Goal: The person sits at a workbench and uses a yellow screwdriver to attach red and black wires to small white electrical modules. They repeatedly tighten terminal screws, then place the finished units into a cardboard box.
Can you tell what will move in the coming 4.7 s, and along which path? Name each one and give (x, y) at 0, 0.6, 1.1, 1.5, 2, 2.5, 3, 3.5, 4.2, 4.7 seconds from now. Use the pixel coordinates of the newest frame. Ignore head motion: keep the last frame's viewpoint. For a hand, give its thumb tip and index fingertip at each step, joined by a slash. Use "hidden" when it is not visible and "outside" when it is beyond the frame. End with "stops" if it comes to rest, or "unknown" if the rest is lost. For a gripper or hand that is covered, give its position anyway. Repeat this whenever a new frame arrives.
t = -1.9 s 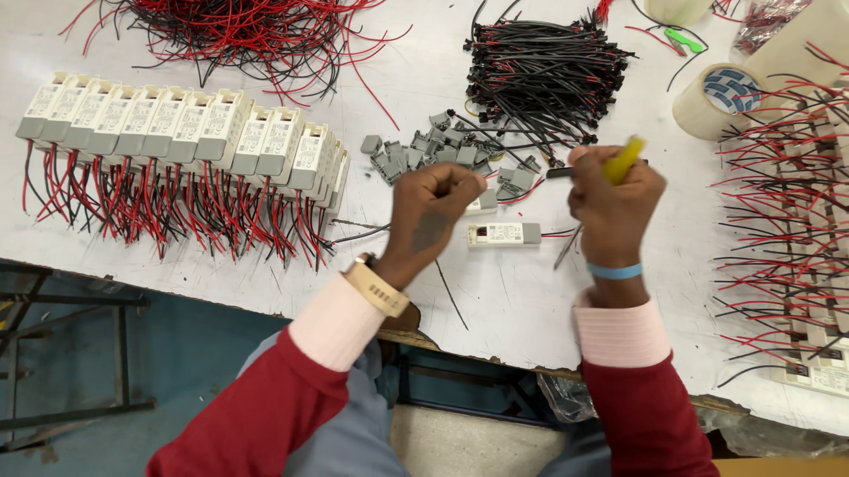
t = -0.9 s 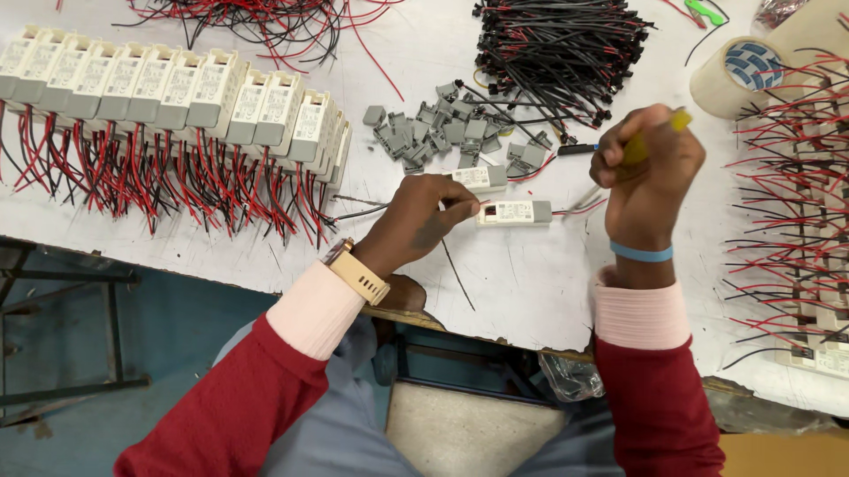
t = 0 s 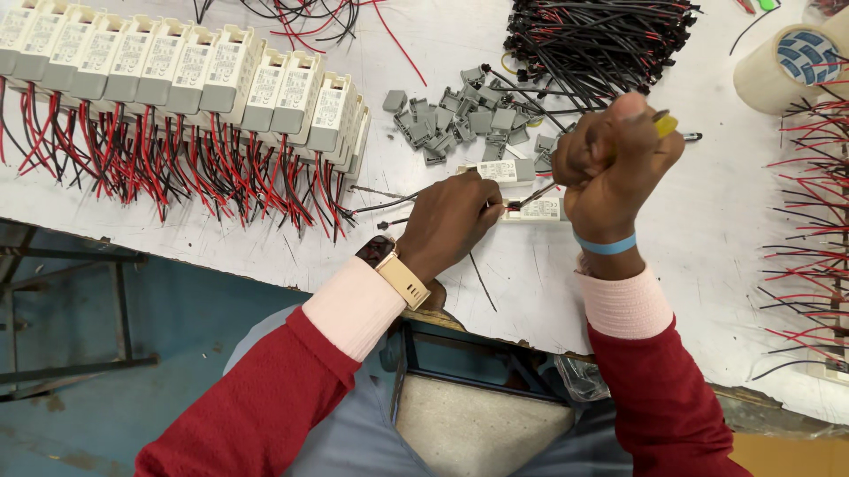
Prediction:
right hand: (633, 107)/(618, 156) (616, 97)/(609, 155) (619, 95)/(606, 160) (602, 90)/(598, 149) (608, 89)/(602, 145) (607, 90)/(596, 145) (598, 101)/(589, 141) (592, 100)/(585, 149) stops

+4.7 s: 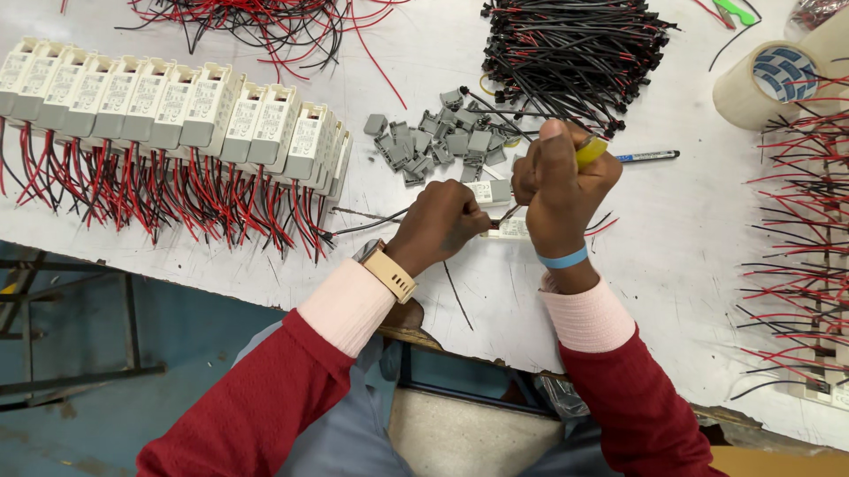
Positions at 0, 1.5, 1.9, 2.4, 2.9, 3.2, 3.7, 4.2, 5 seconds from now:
yellow screwdriver: (554, 182) (558, 184) (545, 187) (605, 152) (559, 179) (540, 168) (570, 193) (595, 161) (559, 187)
black connector cable: hidden hidden hidden (456, 185) (451, 174) (459, 160) (465, 159) (449, 165) (466, 166)
left hand: (485, 223)/(470, 227) (487, 225)/(474, 226) (491, 227)/(478, 225) (482, 189)/(478, 187) (479, 179)/(477, 176) (496, 158)/(489, 167) (490, 157)/(490, 166) (487, 156)/(490, 161) (497, 159)/(500, 162)
right hand: (555, 125)/(554, 172) (559, 124)/(553, 170) (541, 128)/(546, 177) (600, 115)/(582, 156) (508, 169)/(509, 170) (511, 140)/(512, 149) (531, 149)/(523, 157) (562, 132)/(557, 132) (520, 149)/(521, 151)

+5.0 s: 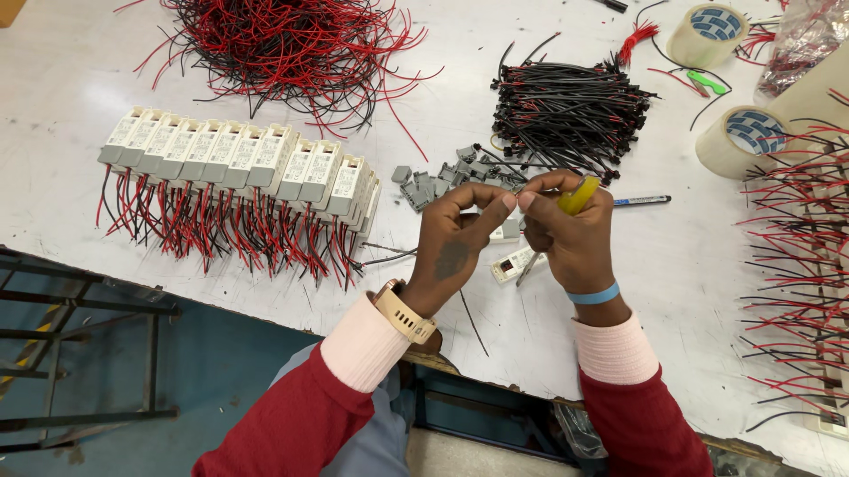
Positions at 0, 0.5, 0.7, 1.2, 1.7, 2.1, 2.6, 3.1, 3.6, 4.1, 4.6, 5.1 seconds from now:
yellow screwdriver: (560, 223) (592, 219) (563, 224) (610, 199) (605, 210) (568, 211) (569, 216) (564, 218) (558, 217) (559, 219) (548, 221) (552, 222)
black connector cable: (484, 208) (474, 209) (481, 212) (468, 213) (481, 261) hidden hidden hidden hidden (493, 264) hidden hidden
left hand: (509, 201)/(511, 205) (502, 204)/(507, 208) (505, 207)/(507, 215) (500, 206)/(505, 212) (491, 265)/(491, 264) (494, 267)/(489, 276) (493, 266)/(487, 272) stops
right hand: (527, 194)/(528, 195) (575, 188)/(576, 188) (539, 202)/(528, 194) (573, 174)/(569, 180) (650, 164)/(614, 209) (581, 171)/(568, 211) (581, 180)/(569, 219) (573, 183)/(565, 218) (564, 181)/(561, 216) (557, 181)/(562, 215) (546, 182)/(550, 223) (549, 185)/(554, 220)

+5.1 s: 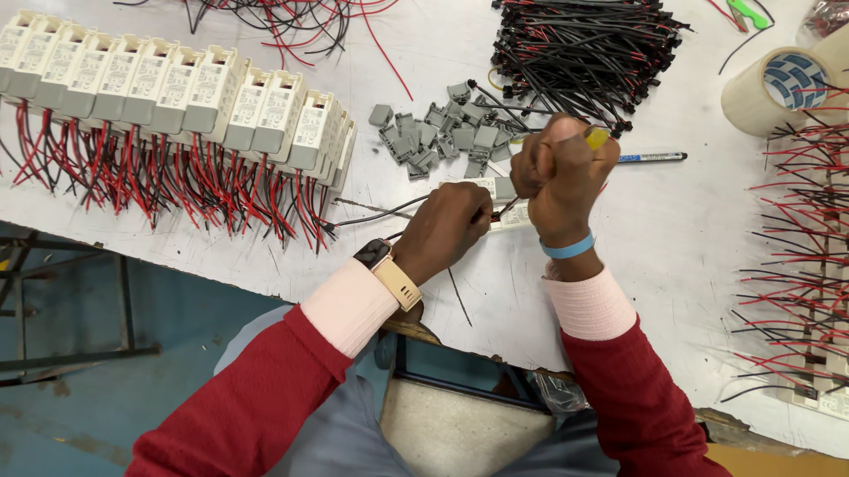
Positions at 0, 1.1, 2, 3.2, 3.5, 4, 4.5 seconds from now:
yellow screwdriver: (557, 172) (553, 315) (660, 286) stops
white wired module: (515, 215) (499, 278) (516, 272) stops
white wired module: (480, 189) (499, 245) (511, 238) (509, 221) stops
grey plastic cap: hidden hidden (539, 156) (490, 220) (489, 220) (487, 221) (483, 224)
right hand: (562, 129)/(561, 171) (511, 299)/(515, 275) (543, 165)/(569, 164) (482, 234)/(486, 208) (482, 235)/(486, 209) (479, 240)/(482, 210) (489, 248)/(479, 225)

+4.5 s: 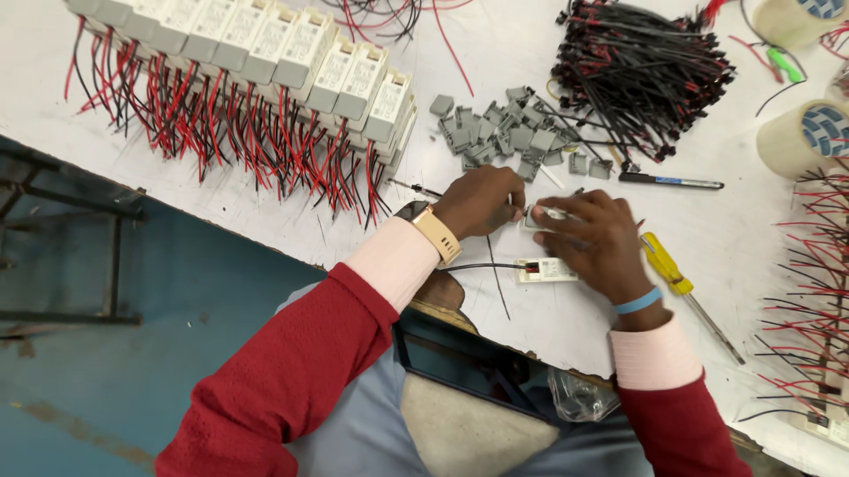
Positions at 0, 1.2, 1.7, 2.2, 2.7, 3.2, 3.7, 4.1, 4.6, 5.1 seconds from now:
white wired module: (552, 270) (552, 270) (552, 270) (552, 270) (552, 270) (552, 270) (552, 270) (558, 257) (549, 239) (555, 233)
white wired module: (552, 219) (603, 205) (624, 184) (608, 202) (621, 196) (624, 210) (671, 197) (677, 205) (684, 215) (684, 215)
grey plastic cap: (537, 217) (572, 191) (617, 181) (602, 208) (611, 205) (618, 218) (654, 183) (653, 186) (652, 190) (650, 193)
grey plastic cap: hidden hidden hidden hidden hidden hidden (589, 192) (589, 192) (610, 188) (583, 201)
left hand: (524, 216)/(515, 212) (588, 195)/(588, 173) (634, 230)/(634, 210) (661, 229)/(628, 166) (652, 205)/(621, 188) (655, 253)/(638, 171) (577, 222)/(565, 192) (541, 282)/(537, 247) (518, 253)/(517, 223) (513, 217)/(519, 219)
right hand: (539, 241)/(535, 217) (567, 202)/(583, 188) (631, 185)/(594, 184) (600, 203)/(585, 170) (624, 191)/(600, 198) (629, 204)/(593, 189) (626, 179)/(652, 162) (628, 172)/(652, 156) (583, 187)/(589, 167) (563, 213)/(563, 183)

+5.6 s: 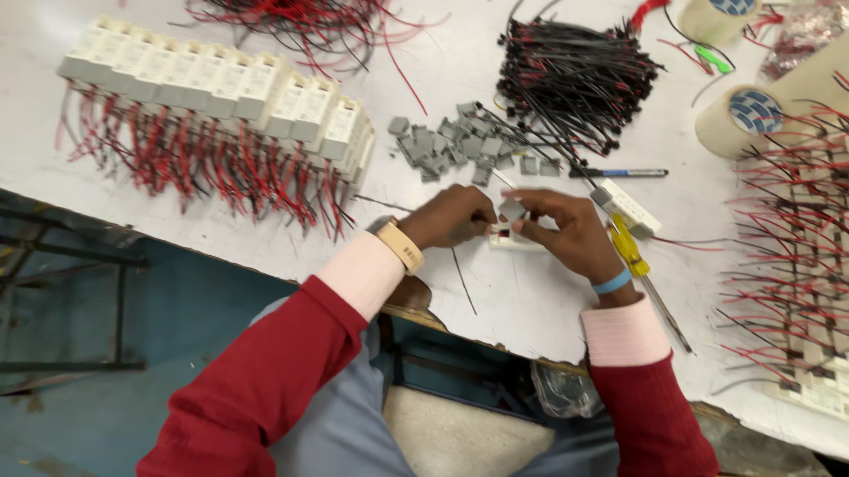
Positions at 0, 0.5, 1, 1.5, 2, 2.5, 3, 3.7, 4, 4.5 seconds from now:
white wired module: (520, 238) (508, 244) (507, 241) (509, 232) (511, 230) (510, 233) (537, 207) (545, 197) (548, 195) (555, 197)
black connector cable: (488, 228) (488, 222) (488, 227) (404, 223) (484, 217) (480, 213) (504, 162) (492, 118) (487, 123) (490, 124)
grey plastic cap: (511, 209) (506, 220) (506, 220) (503, 221) (502, 219) (498, 219) (523, 186) hidden hidden hidden
left hand: (487, 233)/(492, 228) (491, 227)/(485, 222) (495, 253)/(481, 231) (502, 243)/(489, 217) (495, 239)/(479, 224) (492, 191)/(495, 171) (538, 180)/(532, 187) (534, 184)/(540, 173) stops
right hand: (517, 234)/(509, 199) (508, 239)/(499, 205) (507, 241)/(506, 202) (502, 238)/(507, 208) (498, 234)/(502, 209) (500, 235)/(501, 216) (521, 203)/(539, 181) (525, 203)/(529, 174) (525, 203)/(530, 171) (521, 200)/(526, 167)

